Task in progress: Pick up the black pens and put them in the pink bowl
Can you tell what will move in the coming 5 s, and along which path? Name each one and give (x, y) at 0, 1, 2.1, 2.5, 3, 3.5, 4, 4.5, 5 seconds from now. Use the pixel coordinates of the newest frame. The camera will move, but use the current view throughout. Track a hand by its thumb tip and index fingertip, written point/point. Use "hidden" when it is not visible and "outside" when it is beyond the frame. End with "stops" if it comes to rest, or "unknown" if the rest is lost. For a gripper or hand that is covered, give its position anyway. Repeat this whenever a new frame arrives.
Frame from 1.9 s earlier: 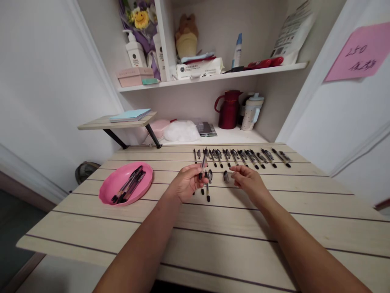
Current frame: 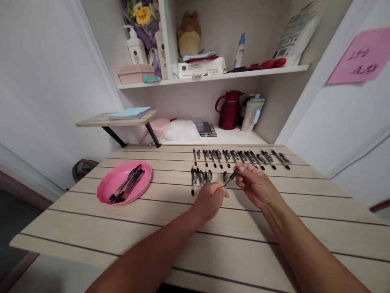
black pen: (225, 185) (228, 184) (228, 186) (229, 186) (228, 187) (227, 186) (213, 177) (225, 185) (227, 183)
clear and black pen cap: (225, 177) (225, 177) (225, 177) (225, 177) (225, 177) (225, 177) (226, 177) (248, 161) (241, 165)
left hand: (223, 191)/(228, 199) (227, 191)/(231, 198) (231, 195)/(234, 193) (230, 196)/(233, 193) (230, 196)/(232, 192) (228, 197)/(230, 192) (217, 186)/(216, 183) (226, 191)/(224, 194) (225, 190)/(223, 194)
right hand: (239, 168)/(239, 168) (240, 168)/(235, 167) (242, 168)/(233, 167) (239, 170)/(234, 169) (236, 173)/(236, 173) (237, 171)/(233, 171) (227, 172)/(230, 175) (246, 164)/(249, 164) (238, 167)/(239, 170)

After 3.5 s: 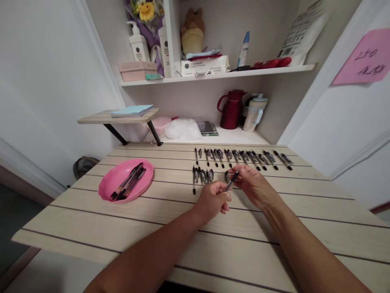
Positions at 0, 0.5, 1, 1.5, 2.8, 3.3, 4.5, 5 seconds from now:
black pen: (230, 186) (215, 176) (227, 184) (229, 182) (150, 156) (132, 177) hidden hidden
clear and black pen cap: (227, 176) (228, 176) (251, 161) (244, 165) (154, 150) (138, 171) hidden hidden
left hand: (230, 196)/(232, 192) (219, 185)/(218, 182) (228, 190)/(226, 194) (228, 190)/(225, 193) (151, 161)/(151, 164) (129, 180)/(130, 177) (214, 193)/(211, 183) (209, 191)/(209, 184)
right hand: (239, 170)/(235, 170) (229, 171)/(232, 174) (249, 164)/(252, 164) (240, 166)/(241, 170) (219, 175)/(221, 179) (219, 175)/(219, 176) (212, 174)/(217, 183) (219, 174)/(221, 177)

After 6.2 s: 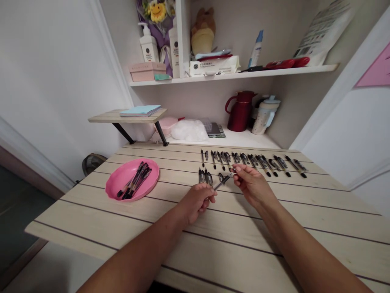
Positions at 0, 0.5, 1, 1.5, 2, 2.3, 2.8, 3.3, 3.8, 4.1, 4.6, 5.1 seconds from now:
black pen: (218, 186) (216, 185) (216, 186) (217, 185) (218, 184) (216, 186) (216, 186) (216, 186) (211, 183) (211, 182) stops
clear and black pen cap: (221, 177) (221, 177) (221, 177) (221, 177) (221, 177) (221, 177) (221, 177) (222, 178) (222, 180) (223, 170) (223, 164) (217, 170)
left hand: (216, 193)/(214, 195) (215, 192)/(212, 195) (214, 192)/(211, 193) (216, 192)/(212, 193) (216, 193)/(213, 192) (217, 194)/(211, 192) (215, 190)/(218, 194) (215, 195)/(214, 191) (212, 190)/(209, 187) stops
right hand: (236, 169)/(234, 167) (230, 173)/(230, 170) (228, 174)/(229, 177) (231, 174)/(229, 173) (230, 173)/(226, 172) (228, 175)/(227, 176) (225, 178)/(225, 179) (223, 179)/(221, 177) (224, 172)/(226, 174) (221, 175)/(222, 176) (222, 164)/(225, 167) (213, 174)/(216, 177)

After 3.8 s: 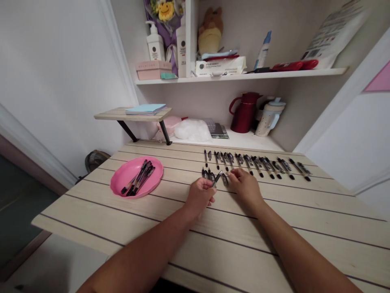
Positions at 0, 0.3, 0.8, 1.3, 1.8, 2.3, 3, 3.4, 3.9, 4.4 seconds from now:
black pen: (214, 183) (215, 182) (216, 179) (215, 179) (192, 161) (143, 170) hidden hidden hidden hidden
black pen: (210, 174) (210, 174) (210, 174) (210, 174) (210, 174) (210, 174) (210, 174) (211, 177) (216, 178) (206, 160)
clear and black pen cap: (225, 180) (226, 170) (227, 164) (221, 170) (197, 154) (146, 165) hidden hidden hidden hidden
left hand: (216, 190)/(213, 187) (217, 189)/(213, 186) (217, 188)/(213, 186) (215, 188)/(214, 185) (189, 168)/(190, 163) (144, 175)/(143, 172) (211, 181)/(211, 182) (217, 186)/(214, 186) (213, 184)/(208, 184) (205, 167)/(204, 166)
right hand: (228, 173)/(229, 174) (224, 176)/(226, 176) (227, 165)/(230, 168) (218, 174)/(221, 177) (228, 170)/(227, 174) (224, 176)/(224, 179) (220, 180)/(214, 177) (220, 178)/(219, 180) (223, 182)/(223, 186) (227, 185)/(225, 184)

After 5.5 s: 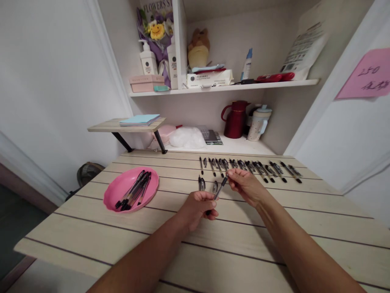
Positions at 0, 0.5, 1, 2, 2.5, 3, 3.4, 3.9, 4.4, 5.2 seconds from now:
black pen: (217, 194) (217, 192) (218, 193) (218, 193) (216, 191) (207, 182) (210, 186) (213, 189) (210, 187) (139, 167)
clear and black pen cap: (215, 186) (215, 186) (215, 186) (215, 186) (215, 186) (215, 186) (222, 177) (229, 169) (219, 176) (144, 158)
left hand: (220, 204)/(218, 200) (218, 203)/(216, 197) (220, 204)/(217, 199) (220, 203)/(217, 199) (218, 203)/(216, 198) (210, 195)/(206, 190) (210, 198)/(208, 195) (212, 201)/(210, 199) (209, 196)/(206, 198) (138, 173)/(138, 174)
right hand: (228, 173)/(228, 176) (226, 171)/(225, 175) (225, 173)/(224, 176) (227, 173)/(226, 176) (228, 171)/(223, 174) (217, 178)/(221, 181) (222, 179)/(222, 181) (230, 169)/(231, 172) (217, 180)/(216, 177) (215, 187)/(214, 189)

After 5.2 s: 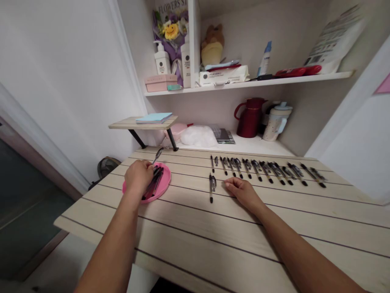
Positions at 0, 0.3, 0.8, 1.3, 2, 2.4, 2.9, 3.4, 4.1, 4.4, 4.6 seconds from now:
black pen: (154, 162) (146, 177) hidden hidden hidden hidden hidden hidden hidden hidden hidden
black pen: (211, 188) (211, 188) (211, 188) (208, 181) (195, 178) (203, 185) (219, 200) (223, 172) stops
clear and black pen cap: (159, 153) (151, 169) hidden hidden hidden hidden hidden hidden hidden hidden hidden
left hand: (152, 167)/(152, 168) (141, 183)/(142, 185) (186, 183)/(188, 183) (210, 194)/(208, 183) (198, 182)/(197, 180) (206, 186)/(205, 186) (223, 202)/(219, 202) (224, 177)/(221, 178) (221, 176)/(222, 179) stops
right hand: (226, 185)/(225, 187) (225, 188)/(224, 188) (225, 187)/(223, 188) (225, 186)/(224, 189) (211, 187)/(217, 187) (225, 189)/(225, 194) (239, 175)/(239, 179) (233, 156)/(234, 163) (230, 158)/(229, 162) (227, 157)/(227, 163) (230, 157)/(225, 158)

